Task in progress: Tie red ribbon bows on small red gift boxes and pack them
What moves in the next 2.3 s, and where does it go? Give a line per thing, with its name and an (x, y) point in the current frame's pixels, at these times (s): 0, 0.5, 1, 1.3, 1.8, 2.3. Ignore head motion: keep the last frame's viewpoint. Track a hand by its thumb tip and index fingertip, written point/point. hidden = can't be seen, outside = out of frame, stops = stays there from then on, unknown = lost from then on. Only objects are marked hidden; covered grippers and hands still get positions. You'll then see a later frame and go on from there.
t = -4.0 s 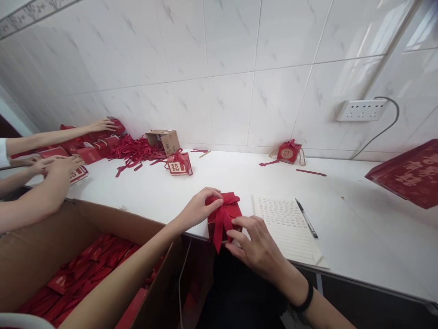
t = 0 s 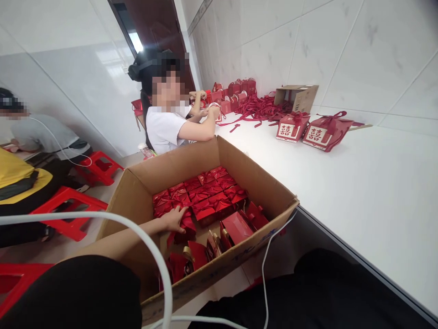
left hand: (184, 233)/(188, 208) (196, 202)/(195, 192) (395, 154)/(413, 154) outside outside outside

